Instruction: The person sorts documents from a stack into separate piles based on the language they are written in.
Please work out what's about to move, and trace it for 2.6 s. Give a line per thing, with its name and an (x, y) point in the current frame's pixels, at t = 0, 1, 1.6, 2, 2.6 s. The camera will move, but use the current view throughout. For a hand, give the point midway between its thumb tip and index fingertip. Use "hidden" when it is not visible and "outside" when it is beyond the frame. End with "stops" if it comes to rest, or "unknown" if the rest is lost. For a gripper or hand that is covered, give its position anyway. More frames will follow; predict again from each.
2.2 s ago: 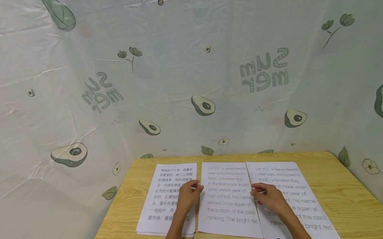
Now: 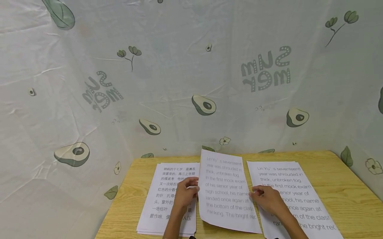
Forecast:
white sheet with English text: (226, 191) (232, 186) (254, 186) (268, 187) (283, 190)
left hand: (203, 183) (208, 179) (230, 178) (242, 179) (257, 182)
right hand: (254, 192) (261, 187) (285, 185) (300, 185) (317, 187)

